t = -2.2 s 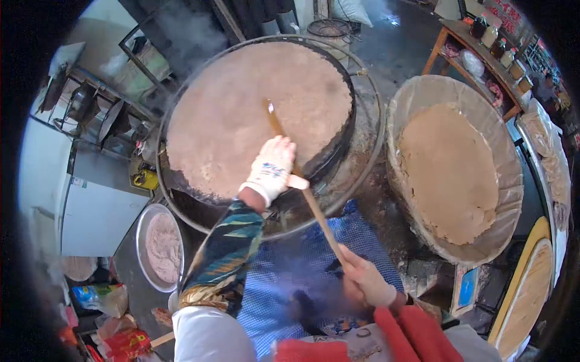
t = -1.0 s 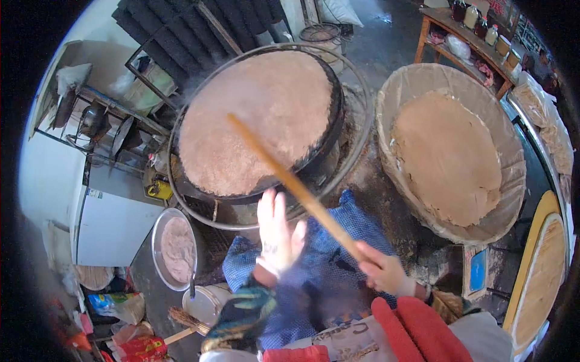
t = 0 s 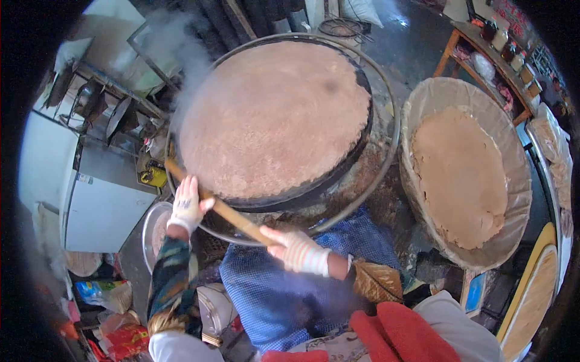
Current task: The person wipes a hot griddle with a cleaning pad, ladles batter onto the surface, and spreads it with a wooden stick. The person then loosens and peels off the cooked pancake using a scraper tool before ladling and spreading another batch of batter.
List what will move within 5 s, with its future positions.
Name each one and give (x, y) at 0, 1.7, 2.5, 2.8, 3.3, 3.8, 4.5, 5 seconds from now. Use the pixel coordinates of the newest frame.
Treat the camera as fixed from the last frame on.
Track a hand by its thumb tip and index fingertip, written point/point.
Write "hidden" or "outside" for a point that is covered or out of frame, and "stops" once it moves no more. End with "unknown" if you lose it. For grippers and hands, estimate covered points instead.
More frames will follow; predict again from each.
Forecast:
light wooden spreading stick: (228, 214) (224, 219) (311, 192) (250, 210) (366, 148) (300, 142) (247, 191) (266, 182)
left hand: (215, 202)/(196, 177) (301, 256)/(291, 239) (313, 186)/(302, 144) (245, 198)/(226, 166) (364, 139)/(355, 103) (290, 137)/(266, 116) (231, 236)/(222, 231) (353, 288)/(350, 272)
right hand: (273, 251)/(264, 228) (273, 259)/(267, 241) (364, 265)/(350, 246) (298, 258)/(291, 238) (390, 215)/(390, 198) (347, 182)/(336, 171) (309, 234)/(300, 213) (323, 236)/(319, 214)

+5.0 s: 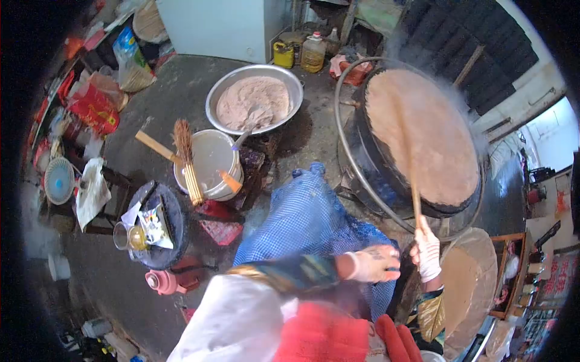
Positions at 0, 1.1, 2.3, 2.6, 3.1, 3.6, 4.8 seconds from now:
light wooden spreading stick: (412, 172) (249, 169) stops
blue scraper: outside outside outside outside outside (387, 357) (419, 192)
left hand: (392, 275)/(395, 266) (173, 299)/(186, 282) (255, 311)/(258, 311) (333, 258)/(323, 263) (393, 311)/(391, 306) (369, 296)/(370, 292) (323, 121)/(322, 118)
right hand: (418, 231)/(421, 220) (330, 358)/(339, 351) (358, 349)/(352, 347) (388, 316)/(384, 308) (371, 359)/outside (387, 359)/(394, 357) (425, 190)/(428, 193)

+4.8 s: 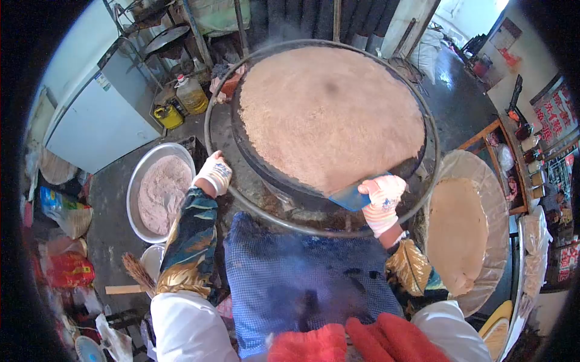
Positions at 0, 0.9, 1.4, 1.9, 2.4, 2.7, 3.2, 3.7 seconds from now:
large thin pancake: (332, 116) (333, 108) (332, 115) (334, 105) (329, 103) (329, 99) (330, 92) (336, 96)
blue scraper: (355, 195) (337, 190) (344, 191) (333, 183) (294, 163) (286, 154) (273, 138) (277, 137)
left hand: (221, 179)/(219, 175) (280, 266)/(265, 251) (276, 262)/(262, 246) (286, 260)/(271, 244) (206, 174)/(200, 152) (204, 157)/(218, 136) (365, 266)/(360, 263) (283, 250)/(261, 231)
right hand: (360, 189)/(366, 190) (349, 182)/(347, 182) (357, 180)/(356, 181) (342, 175)/(341, 177) (312, 165)/(312, 166) (306, 156)/(302, 155) (288, 144)/(291, 146) (294, 143)/(292, 140)

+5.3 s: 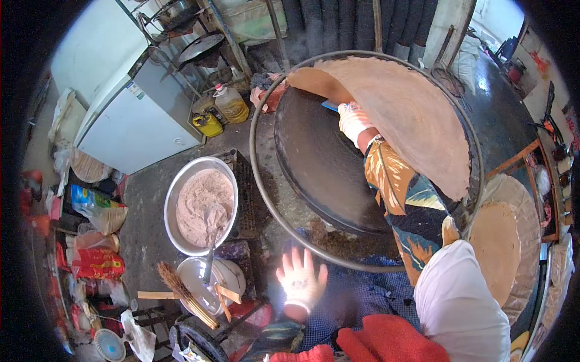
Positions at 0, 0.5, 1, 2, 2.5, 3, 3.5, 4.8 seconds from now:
large thin pancake: (399, 113) (398, 108) (380, 134) (380, 134) (393, 109) (416, 105) (426, 152) (402, 165)
blue scraper: (333, 107) (407, 172) (469, 252) (419, 227) (415, 227) (383, 134) (468, 228) (454, 355)
right hand: (345, 112)/(344, 109) (363, 117)/(363, 112) (468, 264)/(472, 255) (427, 235)/(423, 223) (423, 231)/(418, 219) (389, 141)/(387, 137) (469, 248)/(469, 240) (466, 231)/(457, 226)

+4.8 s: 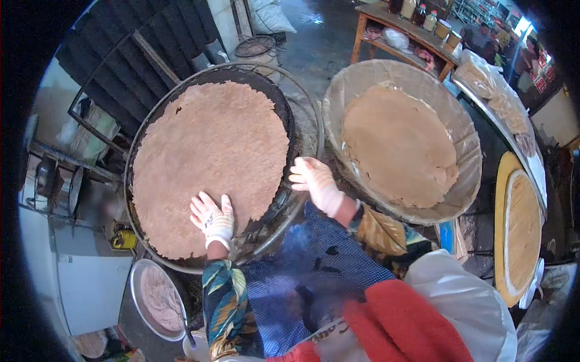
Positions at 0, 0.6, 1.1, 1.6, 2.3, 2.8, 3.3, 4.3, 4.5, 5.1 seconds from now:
light wooden spreading stick: (207, 343) (207, 343) (207, 343) (207, 343) (207, 339) outside outside (229, 361) stops
orange-brown wooden spreading stick: (220, 354) (220, 354) (220, 354) (220, 354) hidden hidden (217, 360) outside (211, 361) outside
large thin pancake: (210, 165) (337, 145) (460, 188) (413, 204) stops
straw hand brush: outside outside outside outside outside outside outside outside (209, 347) (242, 335)
left hand: (225, 198)/(199, 193) (280, 211)/(269, 189) (220, 273)/(208, 265) (326, 276)/(315, 272) outside outside outside outside outside outside
right hand: (299, 158)/(293, 161) (407, 134)/(406, 136) (493, 225)/(480, 218) (384, 249)/(388, 248) (225, 361)/(218, 355) (232, 323)/(235, 319) (233, 356)/(218, 358) (240, 358)/(240, 352) (238, 358)/(236, 355) (215, 357)/(218, 348)

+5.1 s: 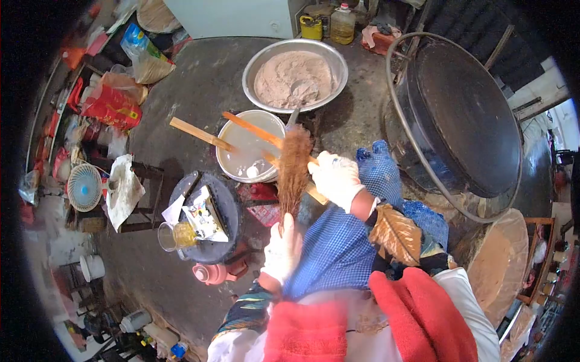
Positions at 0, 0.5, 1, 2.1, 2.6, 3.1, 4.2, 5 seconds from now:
orange-brown wooden spreading stick: (272, 140) (336, 110) (388, 99) (394, 93) (408, 106) (508, 159) (515, 183) (487, 163)
straw hand brush: (292, 181) (224, 138) (227, 145) stops
metal ladle: (297, 109) (297, 109) (306, 106) (310, 103) (315, 111) (295, 93) (469, 160) (298, 94)
left hand: (295, 234)/(280, 209) (247, 161)/(229, 143) (311, 114)/(311, 116) (310, 125)/(309, 112) (310, 124)/(309, 130) (302, 100)/(304, 106) (443, 185)/(467, 180) (305, 114)/(297, 113)
right hand: (315, 166)/(327, 167) (369, 196)/(370, 195) (377, 175)/(376, 179) (379, 171)/(378, 173) (388, 177)/(388, 181) (464, 200)/(465, 201) (481, 208)/(482, 212) (480, 209)/(478, 212)

